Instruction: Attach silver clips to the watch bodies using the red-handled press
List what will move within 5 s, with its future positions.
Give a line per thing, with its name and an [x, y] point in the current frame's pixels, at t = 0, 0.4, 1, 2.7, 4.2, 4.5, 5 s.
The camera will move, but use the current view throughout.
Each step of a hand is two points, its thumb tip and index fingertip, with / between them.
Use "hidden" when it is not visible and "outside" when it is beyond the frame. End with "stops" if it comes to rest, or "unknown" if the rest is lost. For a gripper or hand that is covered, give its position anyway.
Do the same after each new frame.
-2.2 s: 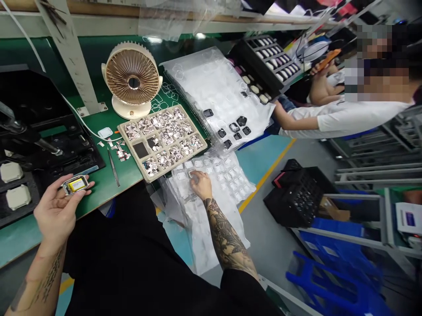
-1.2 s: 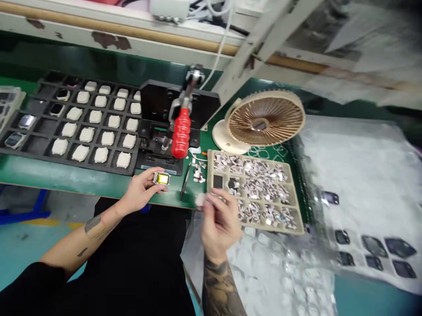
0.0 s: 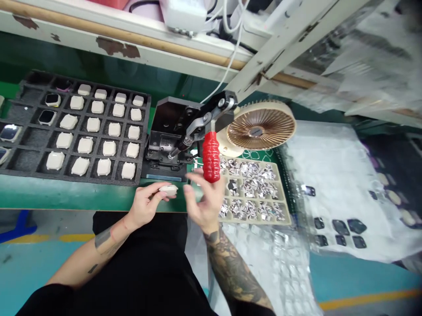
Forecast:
red-handled press lever: [211, 156] [244, 154] [290, 31] [221, 149] [208, 154] stops
black tweezers: [189, 188] [189, 188] [189, 188] [189, 188] [212, 200] [202, 198] [195, 199]
smartwatch body: [169, 191] [168, 195] [147, 182] hidden hidden hidden hidden
smartwatch body: [47, 117] [47, 117] [47, 117] [47, 117] [171, 187] [168, 186] [168, 190]
white watch back cover: [169, 189] [168, 193] [147, 180] hidden hidden hidden hidden
left hand: [165, 192]/[171, 186] [173, 201]/[171, 185] [148, 187]/[153, 175] [31, 161]/[26, 150] [178, 190]/[173, 179] [172, 186]/[168, 179] [171, 192]/[171, 181]
right hand: [188, 185]/[189, 173] [270, 132]/[212, 105] [173, 176]/[162, 159] [177, 152]/[200, 142] [209, 200]/[207, 192] [198, 198]/[196, 192] [185, 196]/[181, 193]

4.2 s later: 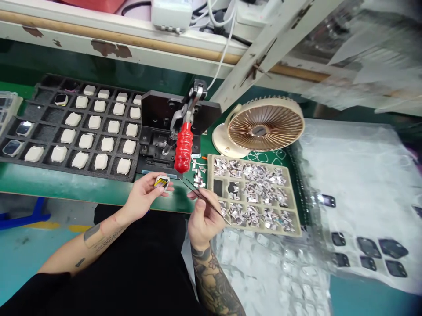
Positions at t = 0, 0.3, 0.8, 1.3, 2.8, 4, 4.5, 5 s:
black tweezers: [203, 198] [192, 196] [184, 196] [194, 197] [200, 187] stops
small silver clip: hidden hidden hidden hidden hidden hidden [221, 184] [169, 190]
left hand: [167, 186]/[166, 176] [163, 182]/[161, 176] [162, 188]/[165, 178] [160, 187]/[162, 175] [162, 187]/[162, 181] [165, 189]/[167, 183] [163, 189]/[165, 185] [164, 189]/[167, 182]
right hand: [199, 198]/[198, 190] [188, 195]/[186, 189] [176, 193]/[173, 190] [188, 196]/[188, 191] [217, 189]/[209, 177] [219, 163]/[217, 166] [225, 180]/[220, 183] [172, 193]/[171, 196]

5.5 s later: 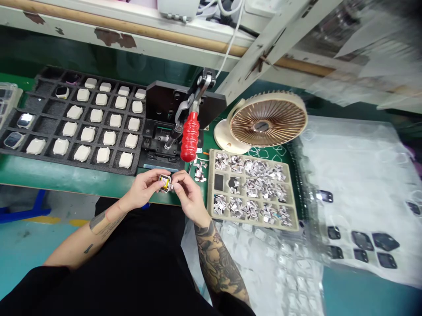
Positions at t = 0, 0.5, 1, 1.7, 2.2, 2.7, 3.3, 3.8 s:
red-handled press lever: [191, 138] [191, 138] [191, 138] [191, 138] [191, 138] [191, 138] [220, 129] [189, 137]
smartwatch body: [165, 183] [164, 184] [161, 179] [159, 176] [159, 175] [160, 180] [164, 185] [137, 172]
white watch back cover: hidden hidden hidden [233, 218] [159, 173] [160, 178] [164, 184] [137, 170]
left hand: [166, 183]/[170, 175] [165, 184]/[167, 178] [168, 185]/[159, 175] [164, 179]/[159, 163] [160, 182]/[162, 164] [157, 181]/[164, 176] [168, 192]/[165, 178] [138, 177]/[141, 164]
right hand: [173, 183]/[171, 185] [168, 179]/[172, 187] [234, 237]/[228, 229] [229, 223]/[235, 215] [161, 180]/[158, 170] [165, 179]/[162, 179] [209, 143]/[196, 82] [165, 167]/[159, 153]

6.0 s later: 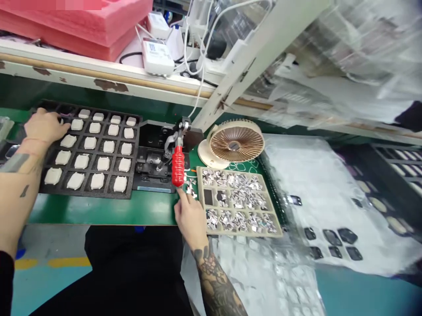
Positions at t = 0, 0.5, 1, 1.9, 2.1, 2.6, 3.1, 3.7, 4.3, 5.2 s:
black tweezers: hidden [211, 210] [196, 210] [170, 209] [180, 211] [166, 201] [175, 204] [195, 212] [181, 210] [184, 207]
smartwatch body: hidden hidden [101, 178] [157, 202] [157, 203] [155, 206] [154, 203] [155, 200] [154, 198] [151, 198]
left hand: [79, 124]/[63, 122] [72, 125]/[64, 118] [98, 184]/[106, 165] [158, 213]/[162, 192] [157, 213]/[162, 193] [154, 201]/[165, 204] [154, 201]/[159, 201] [158, 200]/[157, 198] [159, 199]/[158, 188] [155, 196]/[154, 186]
right hand: [182, 202]/[178, 191] [201, 209]/[201, 200] [184, 215]/[182, 206] [164, 213]/[156, 211] [168, 206]/[168, 201] [159, 206]/[155, 201] [167, 202]/[169, 190] [185, 210]/[184, 203] [172, 208]/[168, 203] [178, 208]/[177, 201]

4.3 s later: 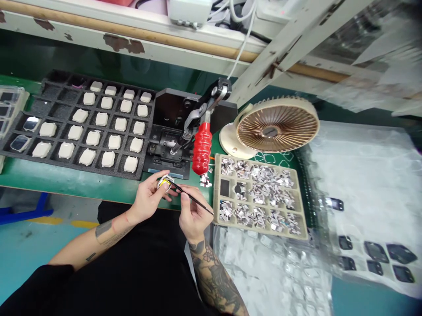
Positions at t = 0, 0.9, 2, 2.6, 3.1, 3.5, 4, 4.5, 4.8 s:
black tweezers: [193, 197] [197, 195] [208, 168] [190, 179] stops
smartwatch body: [165, 183] [161, 182] [167, 186] [173, 184] [172, 184] [171, 183] [170, 183] [177, 192] [178, 193]
small silver clip: hidden hidden hidden hidden hidden [257, 176] [183, 179] [184, 191] hidden
left hand: [171, 184]/[170, 172] [166, 181]/[166, 170] [168, 189]/[169, 184] [174, 188]/[174, 175] [173, 187]/[172, 181] [173, 186]/[171, 181] [173, 186]/[169, 180] [182, 195]/[179, 199] [181, 195]/[177, 200]
right hand: [183, 195]/[180, 189] [190, 195]/[190, 188] [214, 170]/[206, 159] [253, 176]/[244, 170] [254, 174]/[246, 170] [259, 180]/[252, 175] [189, 182]/[186, 180] [189, 190]/[185, 189] [192, 191]/[188, 189]

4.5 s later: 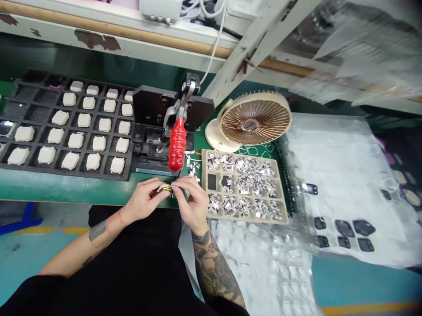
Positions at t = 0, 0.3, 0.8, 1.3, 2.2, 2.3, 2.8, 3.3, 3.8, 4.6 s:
red-handled press lever: [177, 146] [177, 146] [177, 146] [177, 146] [177, 146] [177, 146] [177, 146] [177, 146] [183, 153] [278, 20]
smartwatch body: [165, 189] [166, 190] [160, 188] [153, 182] [161, 182] [163, 181] [162, 184] [161, 186] [152, 192] [142, 173]
white watch back cover: hidden hidden hidden hidden [279, 247] [272, 237] [161, 181] [161, 183] [152, 190] [142, 171]
left hand: [169, 191]/[167, 196] [169, 192]/[166, 197] [164, 187]/[157, 196] [161, 186]/[154, 169] [166, 190]/[160, 173] [166, 188]/[162, 173] [163, 189]/[165, 173] [157, 186]/[164, 180] [153, 199]/[154, 182] [139, 178]/[145, 163]
right hand: [176, 186]/[172, 185] [179, 187]/[175, 185] [162, 197]/[163, 184] [184, 225]/[185, 218] [279, 247]/[280, 238] [266, 239]/[274, 233] [164, 187]/[162, 177] [167, 184]/[164, 183] [157, 178]/[161, 141] [160, 161]/[151, 154]

